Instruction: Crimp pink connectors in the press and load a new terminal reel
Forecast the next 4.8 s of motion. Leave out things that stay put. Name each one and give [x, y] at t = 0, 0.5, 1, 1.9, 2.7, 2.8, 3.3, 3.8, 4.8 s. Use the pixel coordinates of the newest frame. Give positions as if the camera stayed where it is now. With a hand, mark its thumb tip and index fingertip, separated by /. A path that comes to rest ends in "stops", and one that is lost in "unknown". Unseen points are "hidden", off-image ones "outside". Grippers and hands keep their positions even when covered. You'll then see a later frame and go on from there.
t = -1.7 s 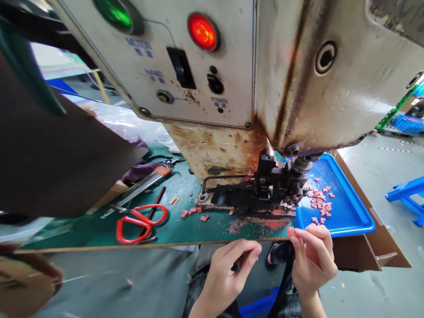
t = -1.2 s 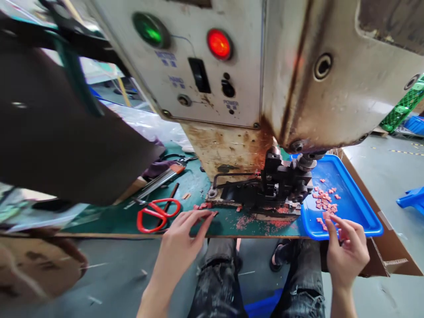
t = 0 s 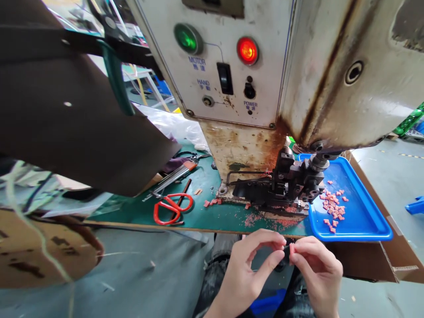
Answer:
small pink connector: [292, 248] [289, 244] [297, 201] [294, 201] [297, 200] [297, 200] [297, 199] [297, 199] [323, 232]
left hand: [282, 251]/[286, 244] [287, 246]/[290, 244] [274, 238]/[280, 240] [271, 233]/[275, 238] [272, 232]/[275, 238] [272, 232]/[276, 237] [272, 232]/[277, 238] [273, 232]/[278, 238] [215, 199]/[218, 201]
right hand: [291, 253]/[290, 254] [292, 248]/[290, 249] [299, 204]/[301, 214] [297, 204]/[298, 210] [299, 201]/[302, 212] [299, 201]/[302, 212] [299, 200]/[305, 212] [301, 200]/[304, 212] [323, 233]/[324, 234]

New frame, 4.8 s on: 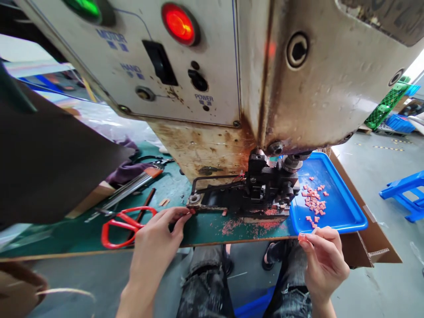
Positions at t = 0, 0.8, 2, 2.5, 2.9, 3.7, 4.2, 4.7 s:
small pink connector: [191, 211] [191, 233] [261, 245] [280, 207] [277, 205] stops
left hand: [184, 211]/[189, 213] [190, 234]/[192, 227] [259, 251]/[263, 246] [254, 243]/[257, 245] [254, 243]/[258, 246] stops
right hand: [303, 237]/[304, 238] [294, 243]/[293, 242] [265, 249]/[263, 249] [282, 210]/[282, 214] [281, 204]/[282, 214] [279, 205]/[281, 217] [279, 205]/[283, 220] [279, 206]/[281, 216]

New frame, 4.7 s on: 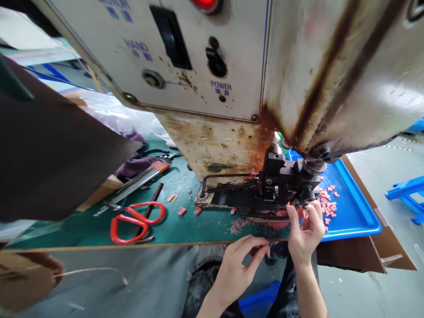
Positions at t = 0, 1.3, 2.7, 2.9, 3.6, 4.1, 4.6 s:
small pink connector: [197, 210] [197, 210] [209, 231] [244, 261] [292, 227] [294, 207] [296, 208]
left hand: [264, 244]/[268, 250] [263, 245]/[268, 251] [203, 237]/[204, 232] [239, 265]/[241, 256] [252, 245]/[258, 241] [251, 238]/[257, 239] [252, 238]/[259, 240]
right hand: [292, 206]/[293, 217] [292, 204]/[292, 210] [333, 227]/[336, 222] [277, 262]/[271, 260] [294, 230]/[292, 229] [297, 203]/[303, 219] [298, 204]/[303, 217]

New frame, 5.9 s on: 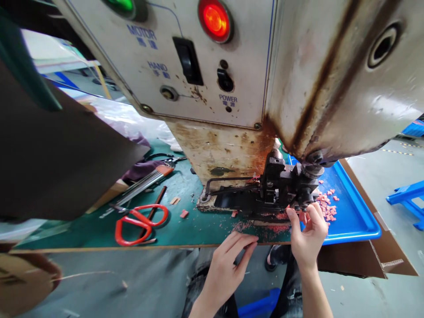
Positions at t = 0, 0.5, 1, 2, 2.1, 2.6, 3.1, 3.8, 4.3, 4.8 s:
small pink connector: [290, 208] [289, 207] [290, 208] [309, 251] [309, 253] [311, 244] [325, 234] hidden hidden hidden
small pink connector: [234, 213] [234, 213] [234, 213] hidden hidden [230, 215] [241, 231] [271, 266] [275, 260] [275, 246]
left hand: [251, 240]/[258, 242] [252, 240]/[260, 241] [253, 241]/[260, 243] [234, 213]/[232, 214] [233, 212]/[233, 215] [225, 216]/[226, 216] [237, 235]/[237, 233] [267, 263]/[272, 267] [271, 261]/[274, 251] [271, 248]/[273, 238]
right hand: [293, 207]/[299, 225] [293, 207]/[297, 225] [293, 212]/[293, 214] [312, 249]/[311, 250] [313, 250]/[313, 253] [316, 246]/[317, 245] [325, 237]/[326, 237] [272, 262]/[265, 264] [279, 268]/[276, 266] [280, 249]/[274, 251]

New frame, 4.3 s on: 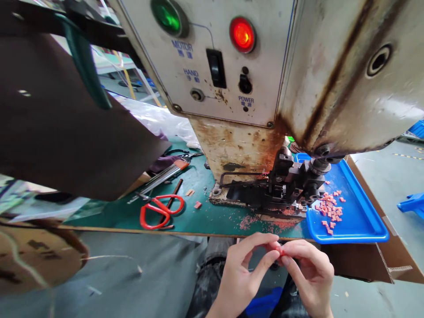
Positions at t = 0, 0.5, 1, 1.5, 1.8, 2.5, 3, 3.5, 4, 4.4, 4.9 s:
small pink connector: [280, 250] [281, 237] [295, 206] [296, 206] [295, 205] [295, 203] [295, 203] [295, 203] [295, 205] [296, 204] [310, 229]
left hand: [276, 251]/[280, 242] [276, 239]/[279, 231] [267, 232]/[274, 232] [268, 232]/[274, 234] [267, 232]/[273, 233] [270, 230]/[274, 233] [268, 231]/[274, 233] stops
right hand: [284, 259]/[281, 256] [285, 242]/[280, 242] [296, 203]/[302, 221] [299, 204]/[303, 219] [300, 203]/[305, 220] [299, 201]/[304, 217] [301, 202]/[304, 218] [300, 200]/[308, 219] [302, 202]/[307, 221] [302, 207]/[298, 210] [314, 229]/[313, 229]

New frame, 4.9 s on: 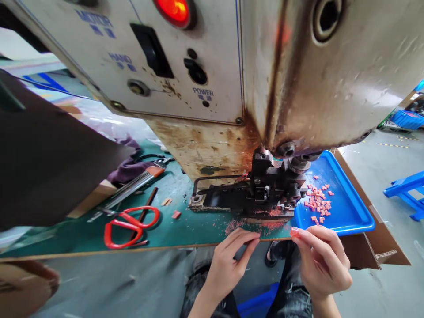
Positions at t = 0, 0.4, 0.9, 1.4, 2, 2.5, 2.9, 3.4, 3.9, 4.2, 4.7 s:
small pink connector: [294, 232] [313, 217] hidden hidden hidden hidden hidden hidden hidden hidden hidden
small pink connector: [176, 215] [176, 215] [176, 215] [256, 273] [270, 257] [283, 214] [283, 205] stops
left hand: [254, 238]/[260, 238] [237, 237]/[244, 238] [173, 214]/[181, 216] [253, 275]/[258, 267] [267, 259]/[270, 257] [261, 243]/[264, 243] [256, 241]/[262, 245] stops
right hand: [300, 231]/[297, 233] [315, 219]/[317, 220] [310, 238]/[312, 236] [260, 265]/[254, 271] [272, 264]/[270, 259] [286, 219]/[284, 221] [285, 206]/[290, 221] stops

